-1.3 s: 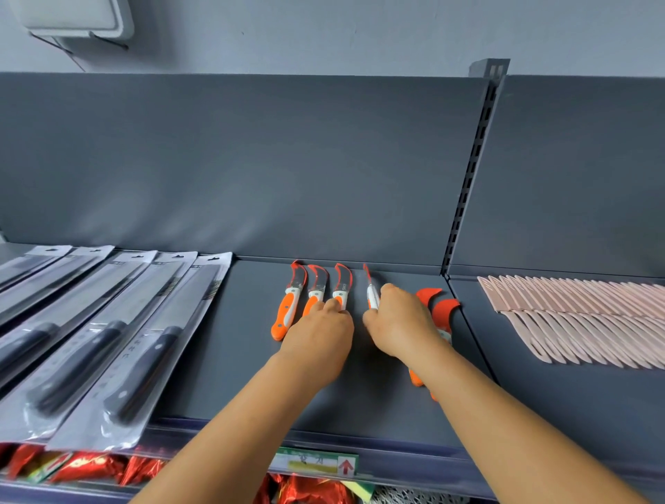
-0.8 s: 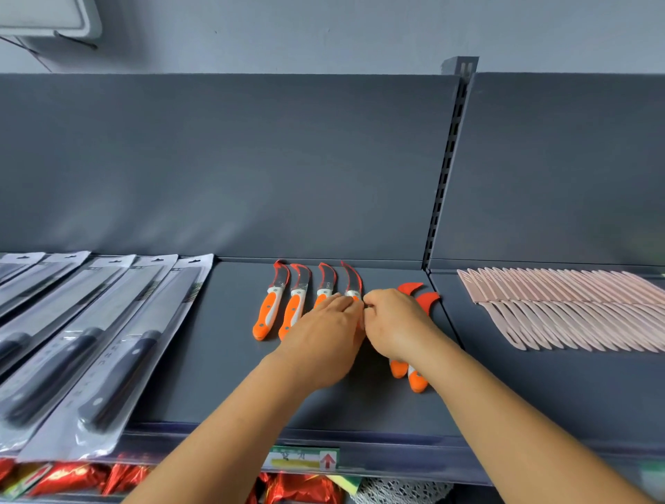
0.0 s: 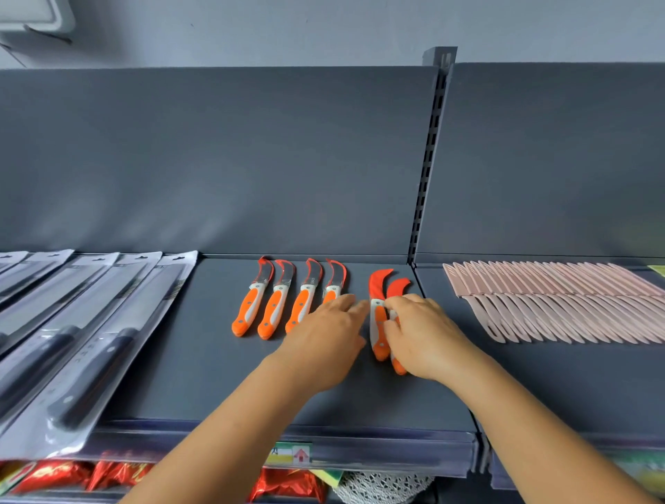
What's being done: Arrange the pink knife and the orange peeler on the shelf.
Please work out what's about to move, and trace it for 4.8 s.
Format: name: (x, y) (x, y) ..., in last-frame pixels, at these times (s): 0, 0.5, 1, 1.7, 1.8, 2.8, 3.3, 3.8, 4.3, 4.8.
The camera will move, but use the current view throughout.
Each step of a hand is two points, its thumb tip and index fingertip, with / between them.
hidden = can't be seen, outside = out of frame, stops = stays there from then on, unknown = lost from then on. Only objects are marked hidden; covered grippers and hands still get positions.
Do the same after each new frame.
orange peeler with curved blade: (378, 311) (368, 300) (370, 303) (364, 296) (362, 295) stops
orange peeler with curved blade: (396, 318) (408, 308) (398, 302) (397, 299) stops
packaged black-handled kitchen knife: (6, 260) (6, 260) (6, 260) (6, 260) (6, 260) (6, 260) (6, 260) outside outside outside
packaged black-handled kitchen knife: (19, 277) (19, 277) (19, 277) (19, 277) (19, 277) (19, 277) (19, 277) outside outside outside
left hand: (362, 326)/(371, 293) (370, 322)/(372, 301) (362, 313)/(366, 306) (365, 337)/(371, 321) (363, 336)/(373, 319) (256, 343)/(261, 303) outside outside outside outside
right hand: (387, 316)/(385, 314) (403, 326)/(409, 310) (410, 311)/(407, 311) (392, 335)/(402, 328) (391, 334)/(401, 326) (259, 344)/(254, 318) outside outside outside outside

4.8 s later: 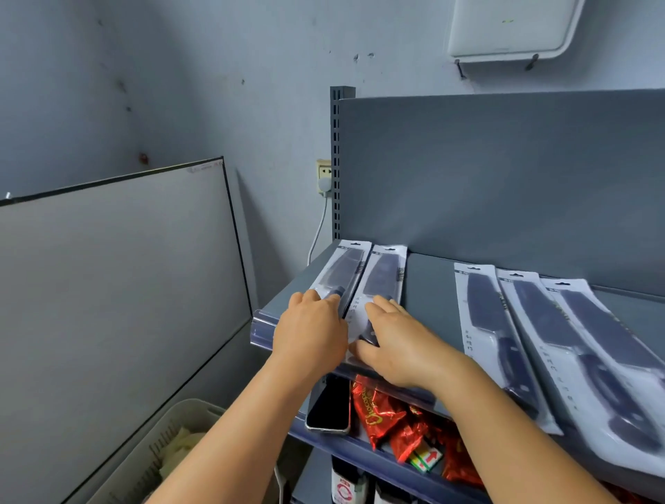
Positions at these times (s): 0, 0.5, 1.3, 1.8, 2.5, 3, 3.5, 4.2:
packaged black-handled kitchen knife: (499, 333) (499, 333) (485, 331) (444, 319) stops
packaged black-handled kitchen knife: (574, 350) (574, 350) (547, 344) (503, 332) (500, 332) (508, 335) stops
packaged black-handled kitchen knife: (634, 358) (634, 358) (634, 358) (634, 358) (634, 358) (624, 359) (579, 353) (571, 350)
left hand: (338, 311)/(337, 298) (380, 306)/(376, 276) (556, 397)/(523, 336) (486, 368)/(473, 319) (473, 366)/(464, 320) (576, 417)/(554, 340) (566, 407)/(553, 356) (553, 402)/(537, 372)
right hand: (350, 338)/(364, 328) (384, 321)/(388, 276) (547, 387)/(542, 338) (491, 377)/(508, 321) (486, 378)/(500, 329) (619, 377)/(612, 340) (580, 386)/(587, 395) (578, 382)/(586, 396)

